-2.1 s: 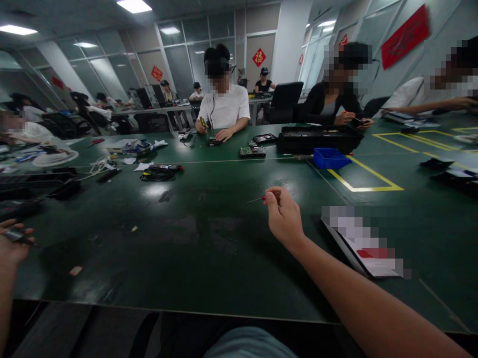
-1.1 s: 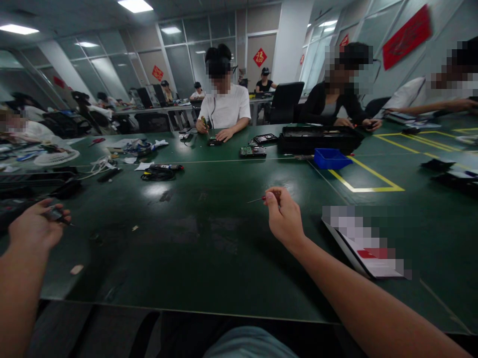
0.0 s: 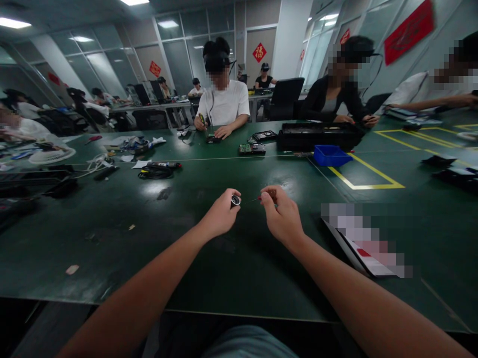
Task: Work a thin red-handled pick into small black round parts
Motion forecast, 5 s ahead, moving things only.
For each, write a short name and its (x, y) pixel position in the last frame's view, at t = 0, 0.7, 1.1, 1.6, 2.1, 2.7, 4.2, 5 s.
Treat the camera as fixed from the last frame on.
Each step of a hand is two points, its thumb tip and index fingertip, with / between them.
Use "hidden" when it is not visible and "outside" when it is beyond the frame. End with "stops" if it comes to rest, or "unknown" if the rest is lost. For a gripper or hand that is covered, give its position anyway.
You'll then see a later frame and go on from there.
right hand: (263, 193)/(260, 195) (265, 192)/(261, 192) (258, 193)/(261, 203) (258, 201)/(253, 199) (259, 199)/(257, 195) (274, 186)/(269, 192) (272, 185)/(266, 191) (263, 192)/(260, 196)

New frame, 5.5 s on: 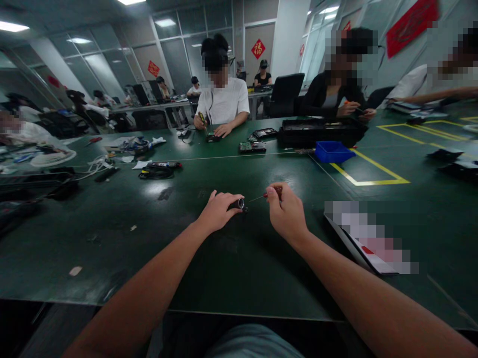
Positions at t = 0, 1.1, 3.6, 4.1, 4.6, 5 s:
thin red-handled pick: (264, 196) (270, 189) (263, 194) stops
black cylindrical driver handle with silver rim: (236, 204) (254, 208) hidden hidden (59, 213) (150, 192)
left hand: (240, 210)/(244, 199) (259, 214)/(259, 210) unknown
right hand: (269, 189)/(266, 192) (279, 185)/(274, 185) (270, 188)/(266, 190) stops

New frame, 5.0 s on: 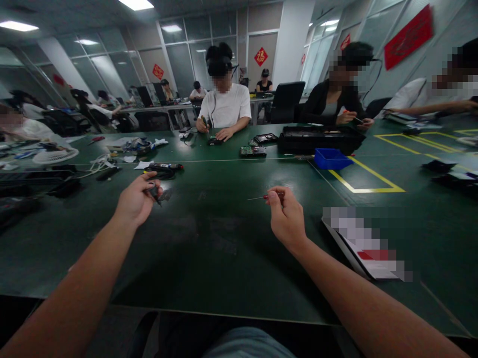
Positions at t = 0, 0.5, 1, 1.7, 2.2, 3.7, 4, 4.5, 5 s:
thin red-handled pick: (264, 197) (264, 196) (260, 207) (260, 199) (258, 200) (264, 199) (260, 200) (259, 203) (265, 200)
black cylindrical driver handle with silver rim: (153, 192) (234, 200) (235, 211) (234, 205) stops
left hand: (154, 186)/(155, 175) (236, 203)/(241, 187) (237, 216)/(245, 207) (241, 211)/(244, 198) (240, 211)/(244, 198) (244, 214)/(248, 201) stops
right hand: (270, 192)/(266, 194) (272, 192)/(268, 194) (261, 193)/(262, 204) (268, 190)/(264, 192) (261, 196)/(262, 201) (272, 190)/(268, 194) (263, 191)/(263, 200) (263, 196)/(259, 203) (275, 186)/(270, 195)

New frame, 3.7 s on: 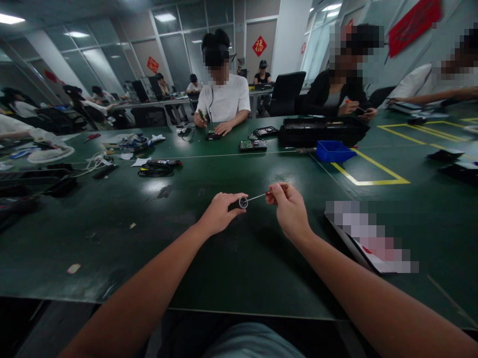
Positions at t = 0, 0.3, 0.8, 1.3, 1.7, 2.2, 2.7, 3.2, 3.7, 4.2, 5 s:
black cylindrical driver handle with silver rim: (238, 204) (236, 203) (234, 202) (237, 202) (237, 204) (236, 203) (236, 204) (235, 202) (238, 205) (238, 207) (221, 188)
left hand: (245, 210)/(248, 197) (244, 209)/(246, 196) (242, 208)/(245, 195) (242, 208)/(249, 195) (244, 210)/(247, 197) (242, 208)/(245, 195) (242, 210)/(246, 198) (242, 208)/(244, 195) (243, 211)/(248, 198) (242, 212)/(249, 200) (230, 186)/(231, 186)
right hand: (273, 185)/(269, 189) (265, 186)/(264, 195) (265, 191)/(261, 198) (277, 180)/(271, 190) (274, 183)/(268, 189) (265, 191)/(262, 192) (268, 189)/(262, 192) (268, 187)/(266, 188) (277, 182)/(272, 188) (268, 187)/(264, 192) (272, 186)/(268, 190)

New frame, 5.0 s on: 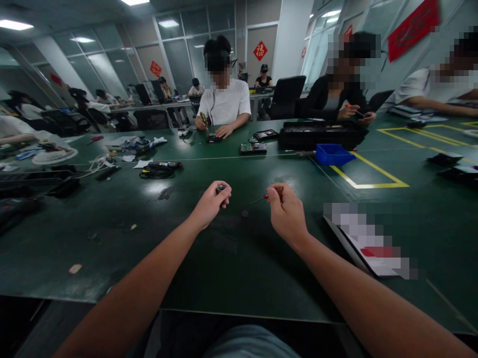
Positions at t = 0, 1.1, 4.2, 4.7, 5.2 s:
black cylindrical driver handle with silver rim: (220, 190) (203, 197) hidden (62, 209) (155, 187)
left hand: (229, 188)/(230, 188) (211, 189)/(214, 187) unknown

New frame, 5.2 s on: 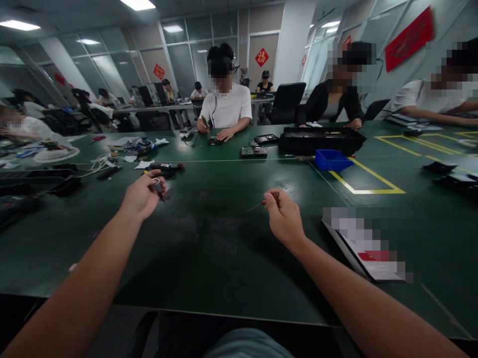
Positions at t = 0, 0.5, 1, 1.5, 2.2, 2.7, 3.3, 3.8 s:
black cylindrical driver handle with silver rim: (158, 188) (236, 206) (235, 210) (234, 207) (233, 207) (233, 207) (233, 208) (237, 207)
left hand: (159, 183)/(159, 172) (236, 207)/(244, 200) (239, 214)/(245, 205) (240, 213)/(244, 202) (240, 212)/(244, 200) (239, 212)/(243, 200) (240, 213)/(244, 202) (242, 211)/(247, 198)
right hand: (266, 194)/(264, 199) (266, 194)/(263, 200) (260, 196)/(262, 205) (265, 194)/(263, 195) (263, 193)/(263, 201) (258, 201)/(258, 202) (263, 199)/(256, 200) (274, 189)/(268, 195)

